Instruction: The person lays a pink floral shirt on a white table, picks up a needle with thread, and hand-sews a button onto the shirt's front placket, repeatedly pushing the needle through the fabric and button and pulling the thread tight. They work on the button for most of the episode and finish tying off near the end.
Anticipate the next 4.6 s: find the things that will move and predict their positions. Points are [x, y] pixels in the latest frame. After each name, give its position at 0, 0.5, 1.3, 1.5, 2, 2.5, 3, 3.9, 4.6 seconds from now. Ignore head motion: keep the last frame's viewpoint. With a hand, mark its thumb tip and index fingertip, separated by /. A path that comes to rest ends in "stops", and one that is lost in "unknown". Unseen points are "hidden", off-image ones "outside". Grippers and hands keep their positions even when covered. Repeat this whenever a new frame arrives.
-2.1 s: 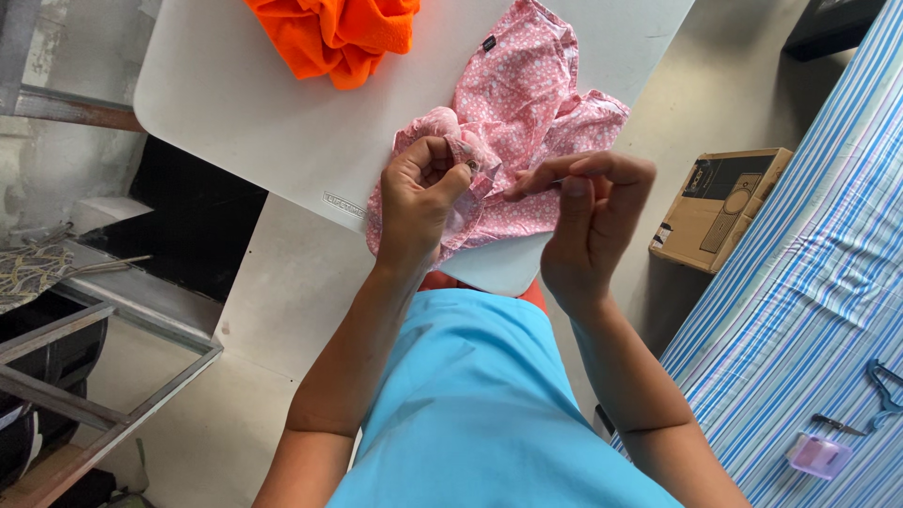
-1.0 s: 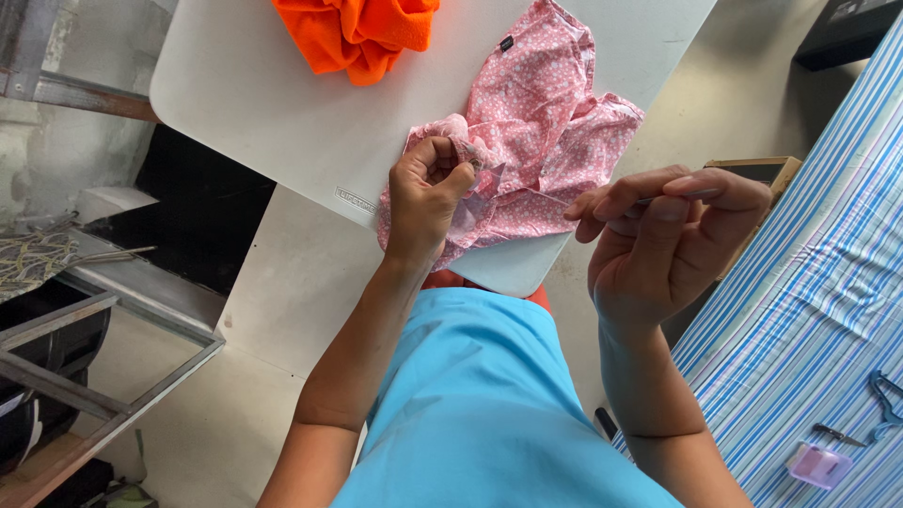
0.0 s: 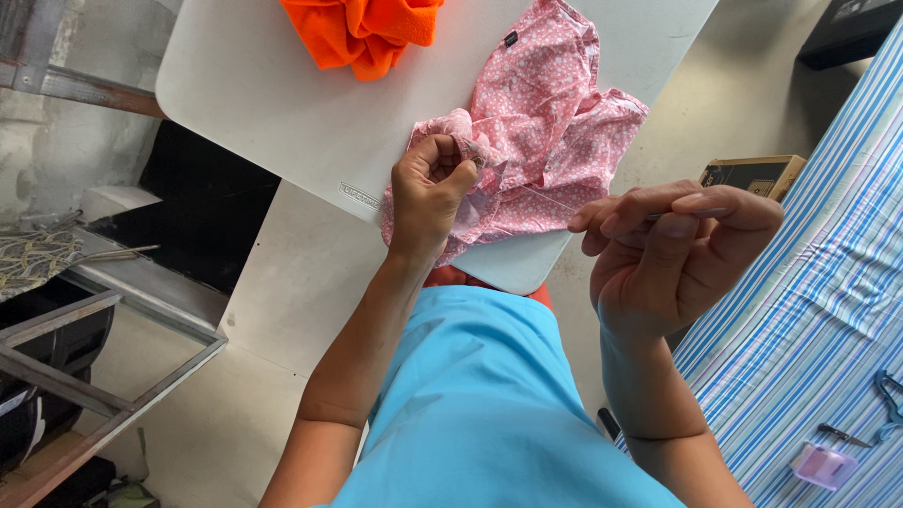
sewing needle with thread: [694, 214] [621, 215] [493, 171] [492, 173] [490, 175] [483, 180] hidden hidden hidden
left hand: [473, 163]/[474, 157] [471, 167]/[471, 158] [478, 171]/[476, 167] [478, 174]/[476, 165] [477, 171]/[471, 162] [476, 175]/[467, 165] [477, 177]/[471, 167] [478, 177]/[471, 165] [486, 180]/[486, 176]
right hand: [688, 217]/[695, 204] [646, 198]/[657, 186] [512, 185]/[510, 170] [508, 188]/[505, 171] [499, 187]/[501, 178] [492, 191]/[494, 185] [489, 191]/[489, 184] stops

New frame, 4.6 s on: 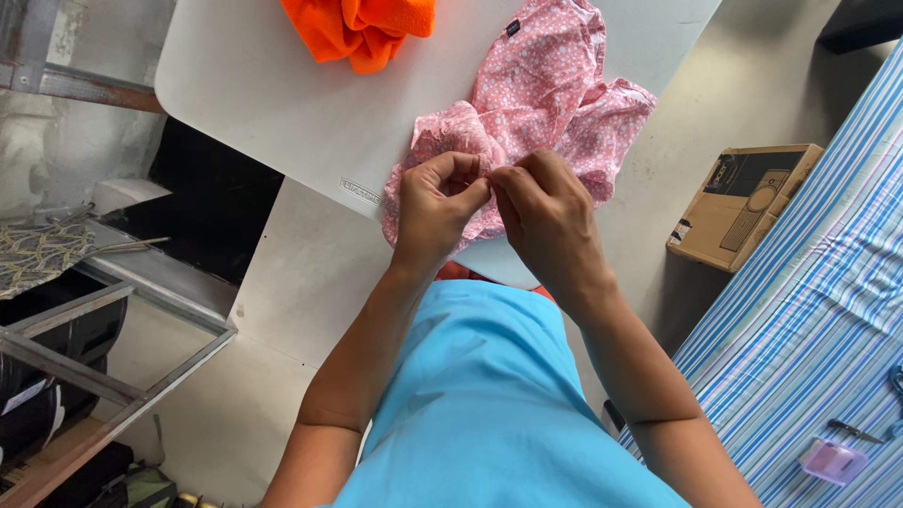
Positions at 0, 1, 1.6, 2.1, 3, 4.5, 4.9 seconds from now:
pink floral shirt: [523, 119] [527, 123] [530, 124] [530, 124] [510, 131] [534, 125] [534, 123]
sewing needle with thread: hidden [497, 193] [492, 185] [493, 184] [508, 111] hidden hidden
left hand: [489, 178]/[490, 173] [469, 166]/[467, 165] [469, 165]/[466, 168] [470, 167]/[467, 173] [491, 188]/[486, 183] [467, 173]/[465, 168] [480, 179]/[478, 180]
right hand: [493, 186]/[495, 177] [514, 194]/[517, 191] [491, 193]/[513, 178] [492, 189]/[512, 169] [513, 110]/[517, 100] [505, 208]/[507, 178] [518, 188]/[532, 137]

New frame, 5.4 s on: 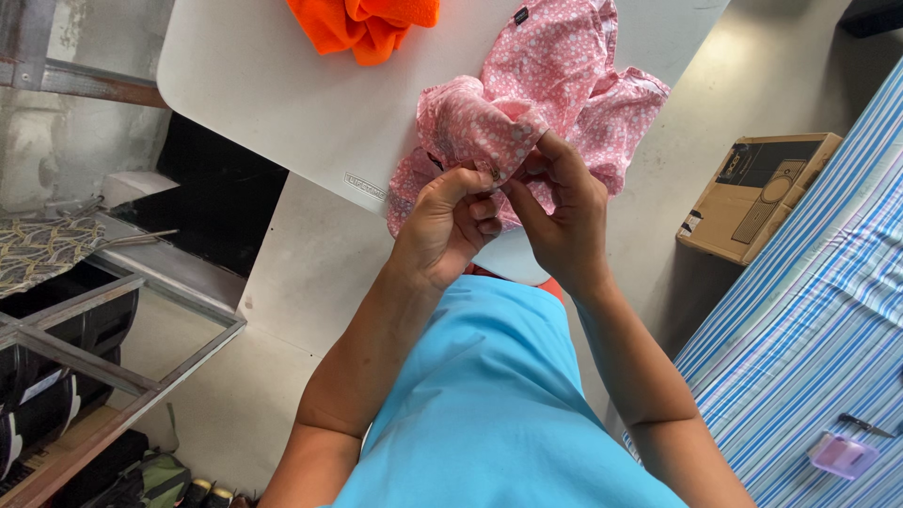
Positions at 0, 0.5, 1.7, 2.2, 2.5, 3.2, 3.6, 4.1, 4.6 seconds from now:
left hand: [481, 175]/[479, 176] [475, 174]/[476, 175] [474, 169]/[476, 170] [450, 153]/[440, 157] [449, 152]/[441, 152] [467, 160]/[465, 151] [472, 165]/[470, 160] [477, 169]/[478, 165] [461, 159]/[458, 152]
right hand: [511, 183]/[528, 130] [510, 185]/[522, 131] [507, 183]/[510, 173] [513, 200]/[492, 168] [514, 196]/[492, 169] [510, 191]/[495, 170] [509, 191]/[495, 170] [507, 189]/[505, 183] [512, 191]/[499, 173]

